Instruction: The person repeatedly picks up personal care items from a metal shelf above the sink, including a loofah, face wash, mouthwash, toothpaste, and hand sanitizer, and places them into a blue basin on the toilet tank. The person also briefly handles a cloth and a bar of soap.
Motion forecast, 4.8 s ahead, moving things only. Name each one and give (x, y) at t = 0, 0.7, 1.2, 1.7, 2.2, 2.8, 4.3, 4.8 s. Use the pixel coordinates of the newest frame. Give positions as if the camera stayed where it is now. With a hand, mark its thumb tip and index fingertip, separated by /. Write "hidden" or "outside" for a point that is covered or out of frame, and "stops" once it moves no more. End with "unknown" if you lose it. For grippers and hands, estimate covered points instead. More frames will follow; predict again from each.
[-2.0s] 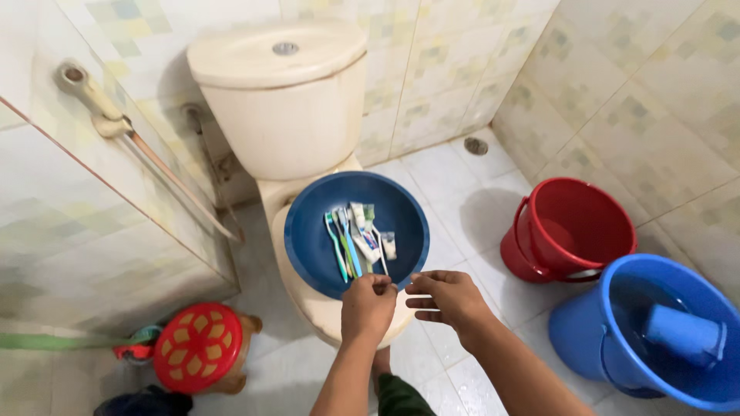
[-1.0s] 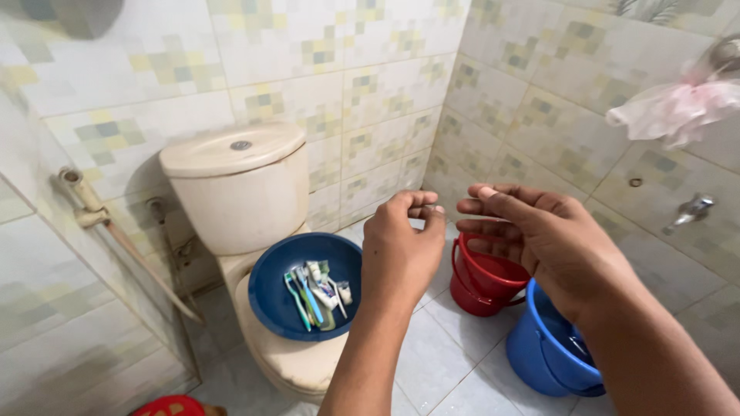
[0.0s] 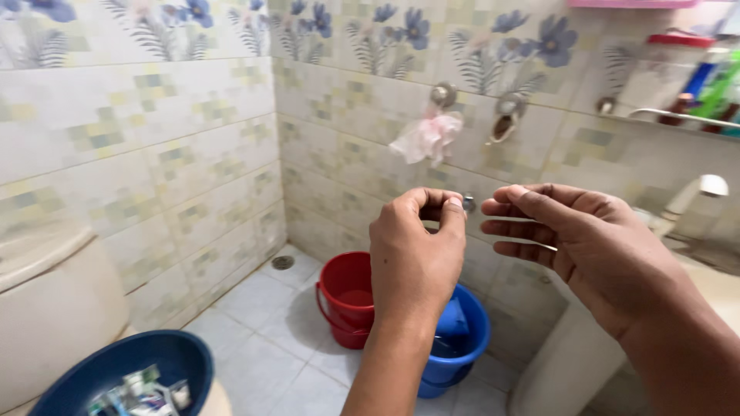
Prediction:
brown pumice foot scrubber: (676, 110) (676, 110) (676, 110) (676, 110) (676, 110) (676, 110) (689, 102) (707, 94)
left hand: (453, 196)/(456, 206) outside outside outside outside (724, 137)/(711, 134) (689, 106)/(680, 100) (712, 91)/(693, 86)
right hand: (529, 191)/(503, 202) outside outside outside outside outside (698, 105)/(692, 97) (723, 89)/(715, 80)

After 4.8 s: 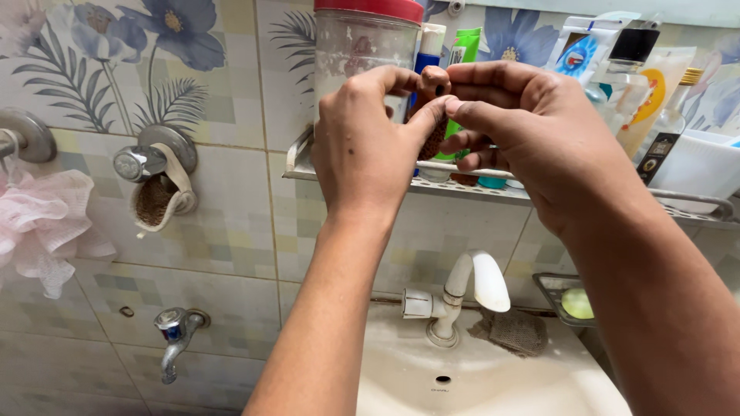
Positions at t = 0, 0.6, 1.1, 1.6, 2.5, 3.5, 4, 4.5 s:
brown pumice foot scrubber: (432, 118) (415, 169) (387, 68) outside outside (409, 65) (448, 294) outside
silver nail clipper: hidden hidden outside outside outside outside (622, 230) hidden
left hand: (444, 106)/(413, 95) (415, 120)/(402, 134) (389, 8)/(374, 42) outside outside outside/(383, 21) (495, 159)/(413, 218) unknown
right hand: (456, 104)/(442, 81) (444, 103)/(427, 125) outside/(426, 6) outside outside outside (636, 208)/(630, 161) outside

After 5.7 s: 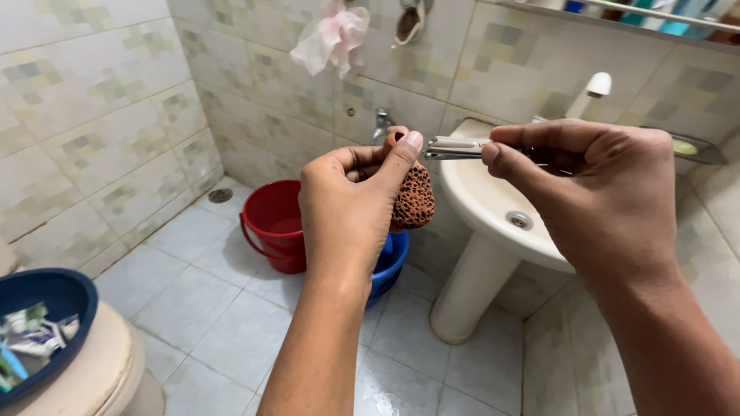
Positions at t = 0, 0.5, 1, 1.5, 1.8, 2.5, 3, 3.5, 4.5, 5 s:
brown pumice foot scrubber: (410, 188) (227, 194) outside outside outside outside outside outside (56, 385) (66, 382)
silver nail clipper: (460, 148) (306, 149) (134, 162) outside outside outside outside outside (80, 351) (86, 355)
left hand: (415, 134)/(405, 161) (259, 145)/(263, 169) (52, 149)/(89, 181) outside outside outside outside outside (56, 374)/(53, 385) (65, 371)/(59, 382)
right hand: (490, 149)/(498, 130) (346, 154)/(360, 136) (183, 164)/(208, 149) (28, 172)/(58, 157) outside outside outside (15, 289)/(27, 281) (109, 348)/(106, 347) (114, 356)/(113, 354)

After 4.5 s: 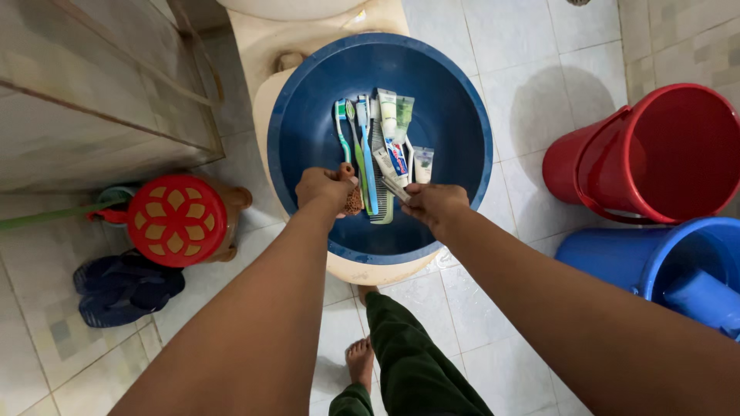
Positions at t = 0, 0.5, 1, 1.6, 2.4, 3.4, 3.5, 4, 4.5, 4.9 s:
brown pumice foot scrubber: (350, 192) (353, 186) (353, 188) (348, 180) (344, 173) (340, 190) stops
left hand: (356, 180)/(345, 184) (358, 174)/(345, 175) (357, 179)/(344, 175) (354, 183)/(343, 187) (368, 201)/(361, 199) (509, 327)/(493, 279) (565, 386)/(538, 320) unknown
right hand: (411, 199)/(407, 192) (399, 196)/(398, 189) (393, 207)/(392, 201) (397, 208)/(394, 204) (412, 195)/(410, 189) (634, 323)/(606, 282) (706, 382)/(663, 326) unknown

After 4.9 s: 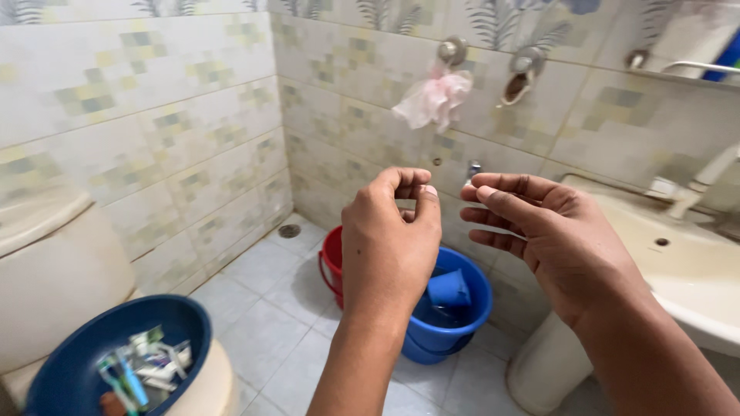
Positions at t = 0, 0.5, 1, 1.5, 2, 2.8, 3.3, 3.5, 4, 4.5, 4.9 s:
left hand: (427, 185)/(424, 181) (639, 186)/(624, 181) outside outside outside outside/(734, 59) outside outside outside outside outside
right hand: (491, 189)/(474, 186) (707, 204)/(681, 200) outside outside outside outside outside outside outside outside outside

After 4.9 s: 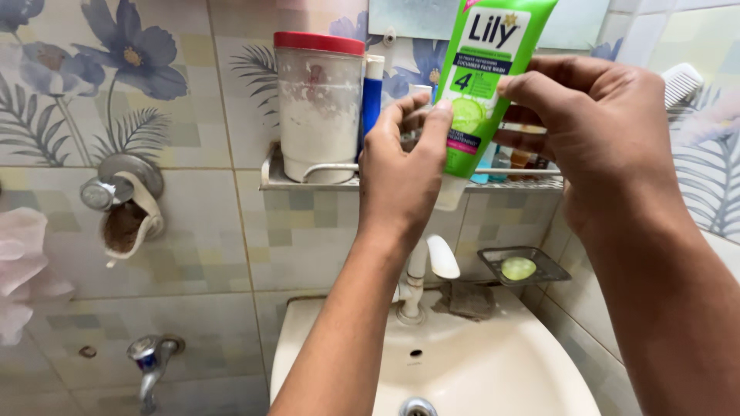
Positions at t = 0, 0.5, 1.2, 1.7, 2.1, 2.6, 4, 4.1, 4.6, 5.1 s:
green Lily face wash tube: (479, 87) (555, 245) outside hidden hidden hidden hidden hidden hidden hidden
left hand: (444, 107)/(429, 100) (539, 271)/(511, 252) outside unknown
right hand: (510, 78)/(501, 71) (604, 226)/(578, 213) outside unknown

